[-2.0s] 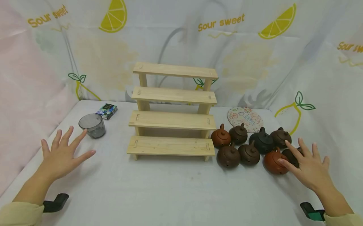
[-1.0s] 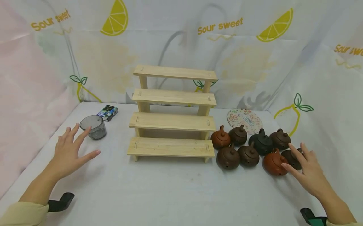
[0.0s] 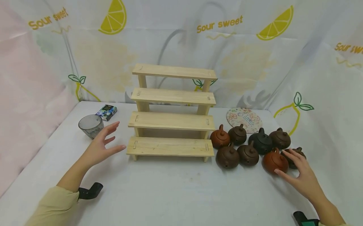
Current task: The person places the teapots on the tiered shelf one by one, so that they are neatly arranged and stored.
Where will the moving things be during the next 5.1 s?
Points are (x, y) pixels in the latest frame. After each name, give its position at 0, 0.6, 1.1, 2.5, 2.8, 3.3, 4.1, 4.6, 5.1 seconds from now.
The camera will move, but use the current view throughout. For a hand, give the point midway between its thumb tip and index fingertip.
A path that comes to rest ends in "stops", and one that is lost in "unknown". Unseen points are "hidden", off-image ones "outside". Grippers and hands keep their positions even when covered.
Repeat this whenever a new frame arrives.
large reddish clay teapot: (275, 163) (275, 163) (273, 165) (270, 154) (261, 146) (249, 134) (226, 119) (213, 109) (201, 101)
left hand: (119, 134) (130, 134) stops
right hand: (277, 160) (273, 163) (272, 165) (269, 151) (261, 144) (248, 133) (225, 117) (211, 107) (197, 98)

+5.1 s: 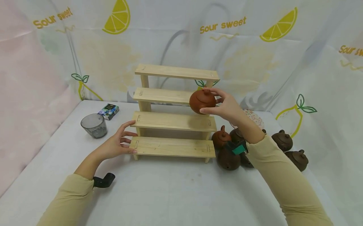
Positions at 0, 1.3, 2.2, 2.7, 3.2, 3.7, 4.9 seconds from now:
large reddish clay teapot: (202, 102) (168, 72) (157, 63) stops
right hand: (199, 99) (163, 66) (151, 56) (157, 61) (175, 73) (194, 86) (230, 123)

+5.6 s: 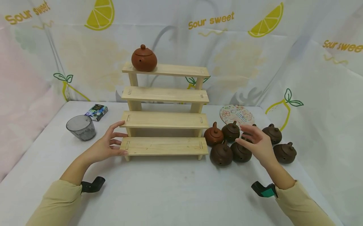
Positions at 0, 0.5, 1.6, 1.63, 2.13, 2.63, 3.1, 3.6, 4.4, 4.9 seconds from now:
dark brown clay teapot: (241, 152) (241, 152) (241, 152) (241, 152) (242, 152) (244, 150) (246, 143) (244, 132) (229, 111) (217, 97)
right hand: (237, 133) (247, 143) (238, 146) (238, 146) (237, 149) (240, 147) (243, 139) (241, 128) (225, 107) (214, 91)

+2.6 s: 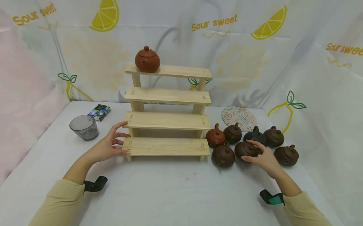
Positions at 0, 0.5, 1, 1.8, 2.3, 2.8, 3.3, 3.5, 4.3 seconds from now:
dark brown clay teapot: (246, 151) (248, 145) (246, 134) (231, 112) (219, 98) (208, 82) (198, 69) (195, 67) (192, 66)
right hand: (242, 148) (245, 141) (243, 130) (228, 108) (216, 93) (204, 76) (194, 63) (191, 61) (189, 63)

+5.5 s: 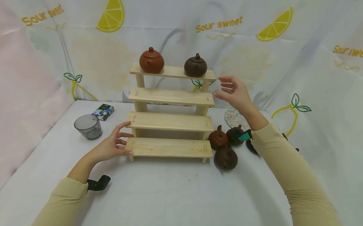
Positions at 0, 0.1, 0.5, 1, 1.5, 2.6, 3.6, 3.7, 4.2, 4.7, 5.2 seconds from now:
round brown clay teapot: (226, 159) (226, 159) (226, 159) (226, 159) (226, 159) (226, 159) (226, 158) (226, 158) (229, 156) (232, 146) (223, 135)
right hand: (214, 86) (215, 89) (220, 102) (225, 118) (228, 131) (228, 151) (224, 154) (224, 154) (227, 153) (230, 142) (221, 130)

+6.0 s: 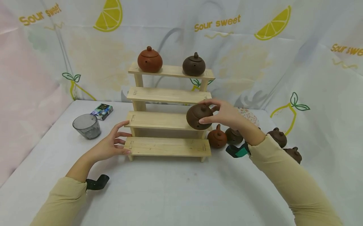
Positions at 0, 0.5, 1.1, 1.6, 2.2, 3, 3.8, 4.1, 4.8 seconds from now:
round brown clay teapot: (200, 117) (182, 106) (161, 95) (152, 91) (147, 89) stops
right hand: (196, 112) (177, 101) (156, 90) (146, 85) (144, 82) (169, 90) (195, 111) (203, 120) (218, 133)

